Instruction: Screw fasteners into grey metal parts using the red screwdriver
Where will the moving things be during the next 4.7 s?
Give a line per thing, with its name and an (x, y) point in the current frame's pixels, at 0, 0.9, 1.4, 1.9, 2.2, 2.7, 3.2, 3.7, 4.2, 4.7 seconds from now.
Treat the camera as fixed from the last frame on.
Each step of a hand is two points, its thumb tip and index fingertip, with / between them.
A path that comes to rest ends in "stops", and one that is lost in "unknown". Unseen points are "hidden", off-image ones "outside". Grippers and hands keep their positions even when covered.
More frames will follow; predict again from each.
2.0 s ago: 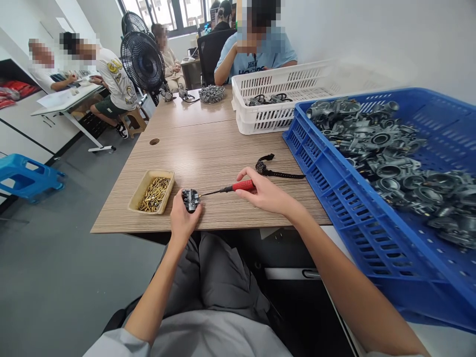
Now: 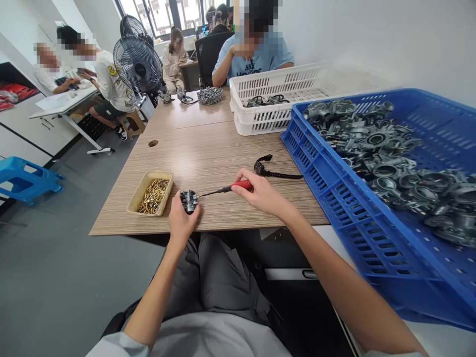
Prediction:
red-handled screwdriver: (228, 188) (233, 195) (232, 197) (233, 195) (231, 195) (232, 195) (230, 197) stops
left hand: (197, 203)/(185, 189) (203, 207)/(194, 184) (201, 209)/(192, 184) (201, 210)/(193, 190) stops
right hand: (232, 187)/(238, 187) (239, 188)/(247, 194) (237, 193)/(244, 197) (240, 190)/(244, 195) (240, 191)/(241, 196) (242, 191)/(242, 196) (238, 199)/(239, 195) (237, 201)/(241, 197) (238, 195)/(239, 196) (237, 196)/(239, 197)

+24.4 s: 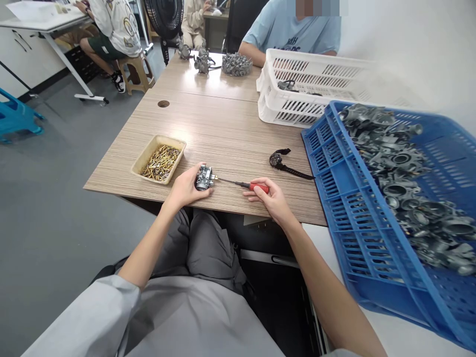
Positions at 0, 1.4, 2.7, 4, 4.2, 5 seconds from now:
red-handled screwdriver: (244, 184) (235, 202) (235, 202) (236, 203) (235, 203) (247, 181)
right hand: (254, 186)/(253, 184) (218, 179)/(221, 183) (218, 180)/(223, 185) (219, 179)/(223, 185) (218, 180)/(223, 185) (258, 151)/(256, 167)

